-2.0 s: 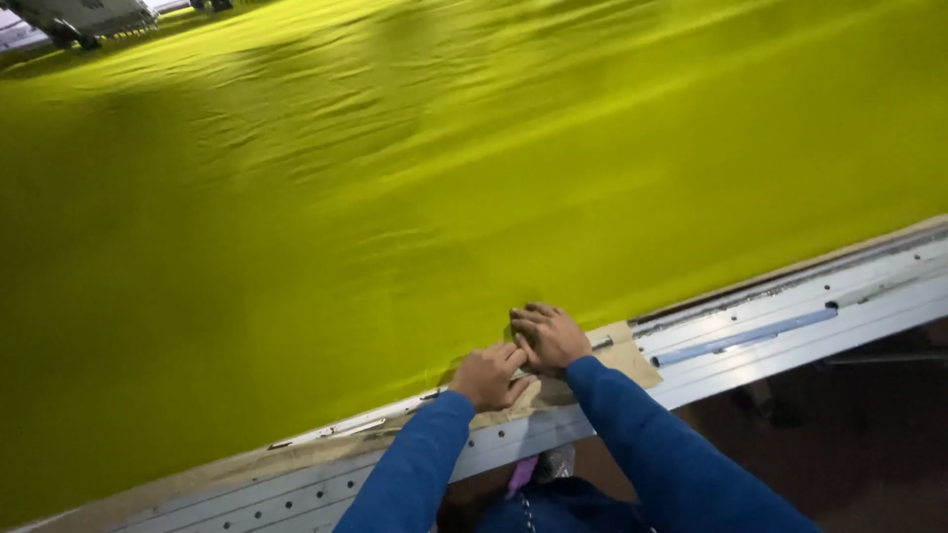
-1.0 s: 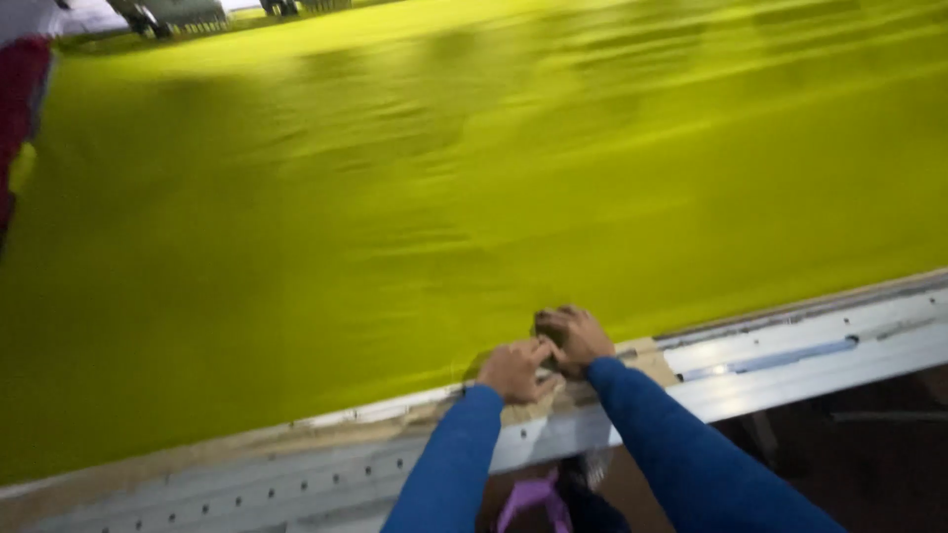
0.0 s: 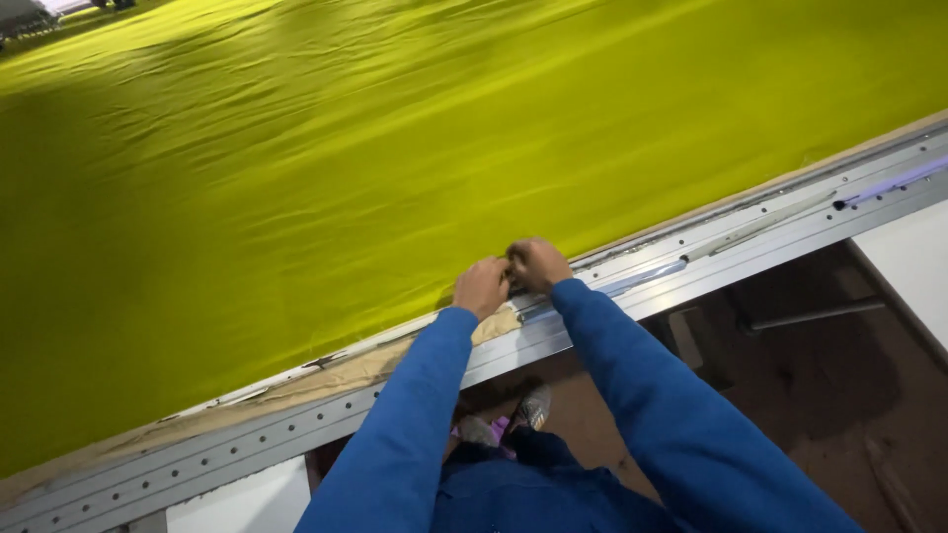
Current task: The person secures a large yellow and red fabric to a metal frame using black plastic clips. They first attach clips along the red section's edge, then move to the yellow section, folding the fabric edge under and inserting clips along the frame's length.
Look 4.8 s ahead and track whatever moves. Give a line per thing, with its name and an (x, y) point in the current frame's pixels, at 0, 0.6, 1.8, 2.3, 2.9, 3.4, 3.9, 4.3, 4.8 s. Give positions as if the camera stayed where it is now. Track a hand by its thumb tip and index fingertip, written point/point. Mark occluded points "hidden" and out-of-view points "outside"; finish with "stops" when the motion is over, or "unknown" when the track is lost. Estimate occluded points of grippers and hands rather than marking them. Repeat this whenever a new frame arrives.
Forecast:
yellow fabric with tan border: (430, 166) (438, 154) (423, 155) (407, 160) (415, 156) (417, 160) (417, 161) (424, 157) (429, 153)
left hand: (510, 283)/(508, 266) (524, 274)/(520, 273) (528, 276)/(518, 265) (522, 274)/(520, 264) (521, 260)/(518, 264) (516, 284)/(520, 269) (513, 264)/(511, 274) (516, 281)/(518, 270) (530, 267)/(525, 271)
right hand: (510, 258)/(505, 256) (544, 263)/(539, 263) (537, 270)/(530, 263) (512, 278)/(533, 265) (519, 272)/(521, 276) (516, 272)/(526, 264) (529, 288)/(535, 269) (530, 265)/(532, 260) (561, 261)/(563, 243)

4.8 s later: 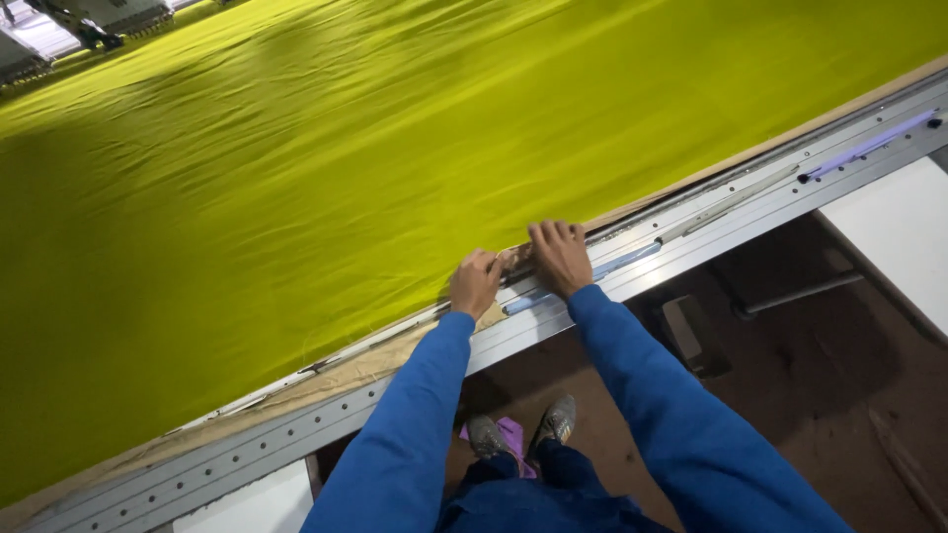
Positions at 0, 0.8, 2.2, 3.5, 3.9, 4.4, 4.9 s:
light blue plastic clip strip: (594, 274) (594, 274) (594, 274) (558, 319) (535, 270) (575, 245) (551, 253)
yellow fabric with tan border: (407, 163) (430, 159) (447, 168) (434, 200) (452, 175) (493, 147) (468, 150)
left hand: (502, 260)/(499, 265) (536, 267)/(538, 252) (573, 302)/(569, 287) (542, 331)/(536, 314) (518, 287)/(509, 282) (554, 260)/(555, 248) (538, 268)/(539, 253)
right hand: (533, 252)/(532, 235) (601, 229)/(603, 225) (607, 256)/(606, 251) (599, 254)/(593, 270) (601, 257)/(607, 239) (586, 293)/(582, 282) (541, 226)/(543, 226)

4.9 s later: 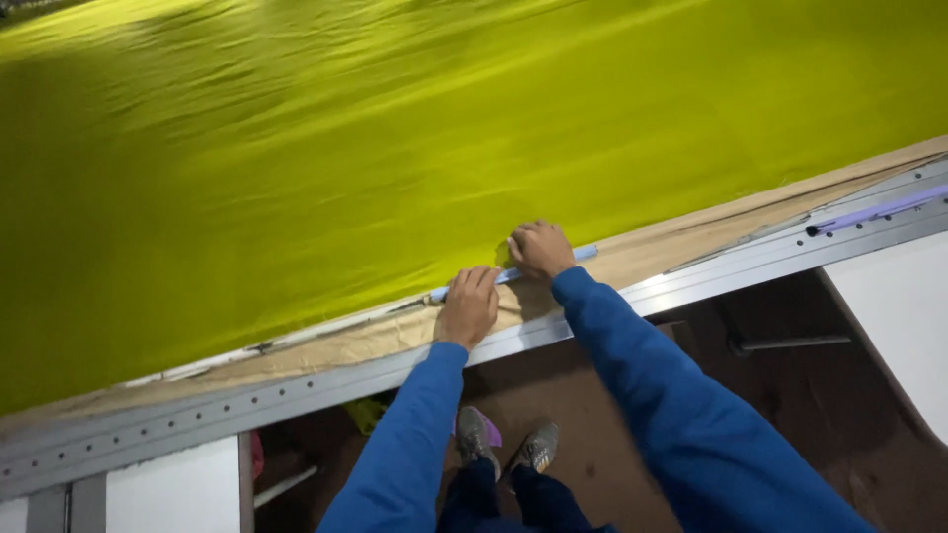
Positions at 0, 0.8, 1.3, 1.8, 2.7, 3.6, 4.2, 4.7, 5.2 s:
white plastic clip strip: (732, 247) (732, 247) (732, 247) (732, 247) (732, 247) (732, 247) (688, 252) (615, 226) (658, 199)
yellow fabric with tan border: (437, 151) (412, 147) (402, 148) (402, 148) (402, 148) (550, 109) (596, 105) (603, 104) (589, 109)
left hand: (497, 286)/(501, 270) (501, 289)/(495, 277) (498, 288)/(491, 276) (507, 285)/(495, 270) (508, 288)/(495, 267) (670, 276)/(665, 261) (634, 273)/(634, 255) (594, 243)/(590, 230) (639, 215)/(633, 210)
right hand: (510, 241)/(515, 239) (496, 250)/(511, 244) (494, 252)/(512, 247) (494, 249)/(511, 241) (487, 258)/(505, 238) (638, 222)/(633, 219) (726, 237)/(714, 228) (717, 248)/(714, 233) (714, 237)/(708, 222)

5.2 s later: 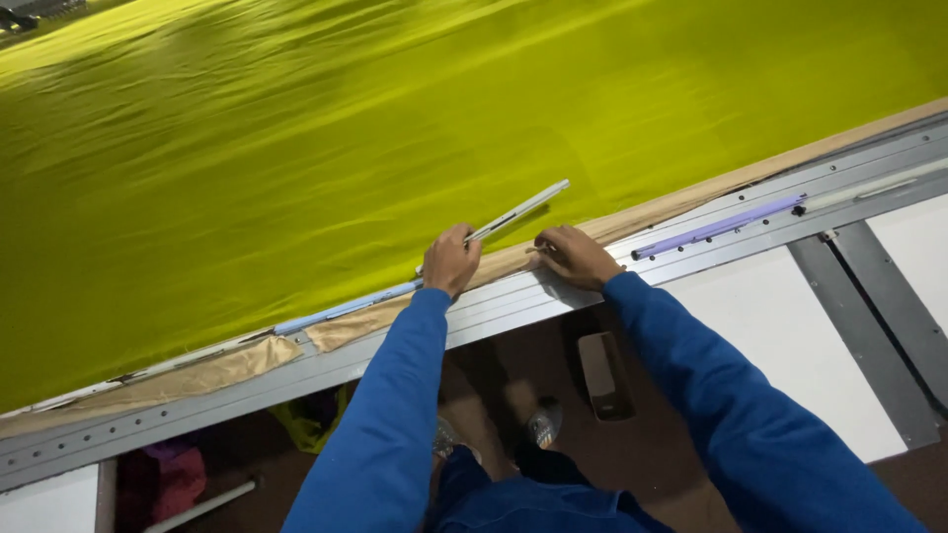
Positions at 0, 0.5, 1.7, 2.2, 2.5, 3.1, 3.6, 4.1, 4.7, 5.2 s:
white plastic clip strip: (493, 227) (525, 237) (503, 252) (500, 250) (500, 247) (499, 244) (497, 241) (523, 246) stops
purple plastic clip strip: (720, 227) (720, 227) (720, 227) (720, 227) (720, 227) (720, 227) (720, 227) (720, 227) (720, 227) (697, 233)
yellow fabric with tan border: (415, 145) (418, 152) (425, 138) (443, 137) (443, 137) (443, 137) (443, 137) (443, 137) (535, 110) (539, 110)
left hand: (475, 243)/(474, 238) (495, 255)/(503, 238) (483, 270)/(497, 258) (490, 273)/(507, 255) (491, 274)/(509, 256) (495, 272)/(508, 254) (496, 278)/(506, 260) (518, 272)/(517, 255) (637, 232)/(632, 230) (696, 240)/(698, 227)
right hand: (545, 262)/(537, 248) (525, 282)/(525, 277) (494, 229)/(510, 227) (499, 237)/(512, 229) (500, 235)/(512, 230) (498, 229)/(510, 221) (496, 234)/(511, 219) (518, 225)/(523, 218) (704, 212)/(696, 199) (715, 204)/(704, 191)

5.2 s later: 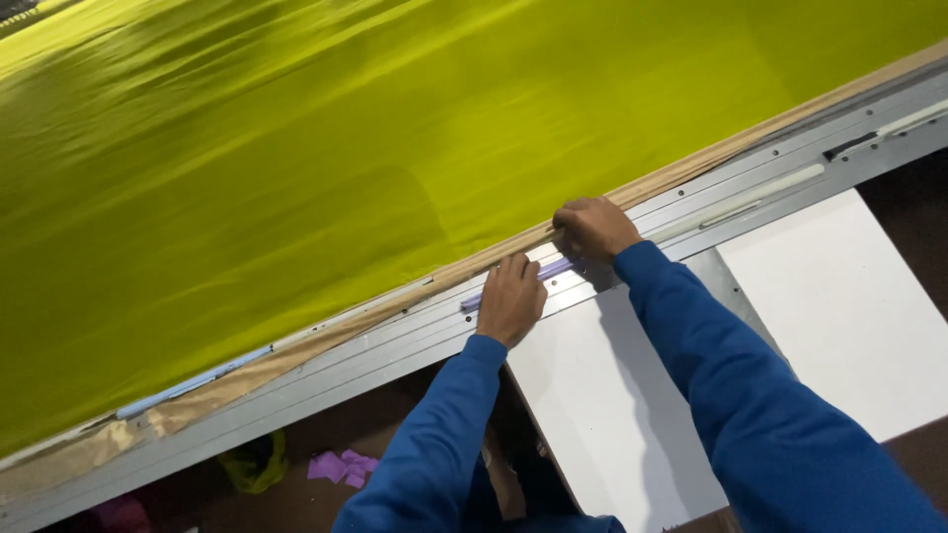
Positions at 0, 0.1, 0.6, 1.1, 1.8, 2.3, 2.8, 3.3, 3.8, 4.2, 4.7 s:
purple plastic clip strip: (548, 272) (529, 279) (515, 222) (525, 238) (516, 246) (520, 241) (518, 242) (518, 243) (518, 247) (507, 246) (517, 245)
yellow fabric with tan border: (385, 148) (382, 150) (394, 146) (395, 143) (395, 143) (404, 146) (413, 149) stops
left hand: (539, 285)/(537, 272) (526, 287)/(522, 276) (500, 239)/(504, 224) (514, 253)/(523, 239) (504, 261)/(516, 246) (504, 263)/(516, 246) (504, 264)/(516, 246) (504, 265)/(516, 248) (507, 243)/(508, 236) (484, 216)/(480, 195) (494, 218)/(484, 188)
right hand: (567, 238)/(555, 225) (571, 230)/(560, 219) (583, 251)/(580, 248) (542, 225)/(549, 223) (505, 215)/(502, 186) (571, 247)/(570, 244) (560, 238)/(562, 230) (513, 213)/(512, 180) stops

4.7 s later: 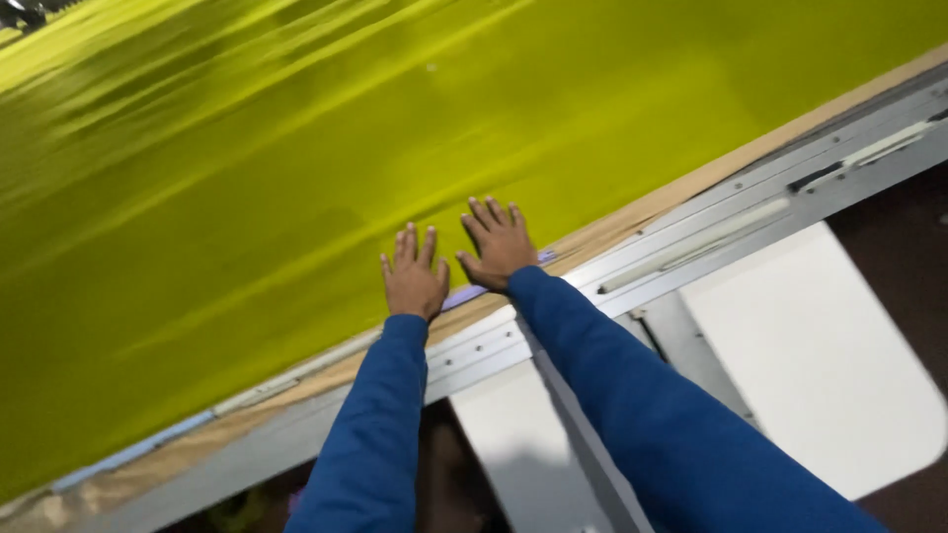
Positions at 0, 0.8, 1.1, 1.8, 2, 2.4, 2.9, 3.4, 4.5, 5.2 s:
white plastic clip strip: (698, 244) (698, 244) (698, 244) (695, 249) (680, 263) (620, 209) (638, 214) (633, 220) (639, 212) (633, 233)
yellow fabric with tan border: (393, 170) (481, 131) (485, 124) (490, 122) (490, 120) (486, 121) (503, 115) stops
left hand: (446, 263)/(434, 232) (620, 225)/(608, 231) (628, 238)/(616, 236) (709, 266)/(697, 249) (687, 275)/(678, 265) (626, 224)/(624, 206) (638, 227)/(646, 207) (634, 236)/(650, 212) (633, 231)/(648, 214) (615, 194)/(604, 163)
right hand: (458, 257)/(462, 222) (675, 191)/(679, 178) (772, 139)/(780, 133) (740, 202)/(731, 204) (741, 199)/(734, 201) (728, 213)/(719, 166) (714, 209)/(703, 169) (612, 178)/(613, 153) (619, 176)/(622, 149) (619, 179)/(621, 150)

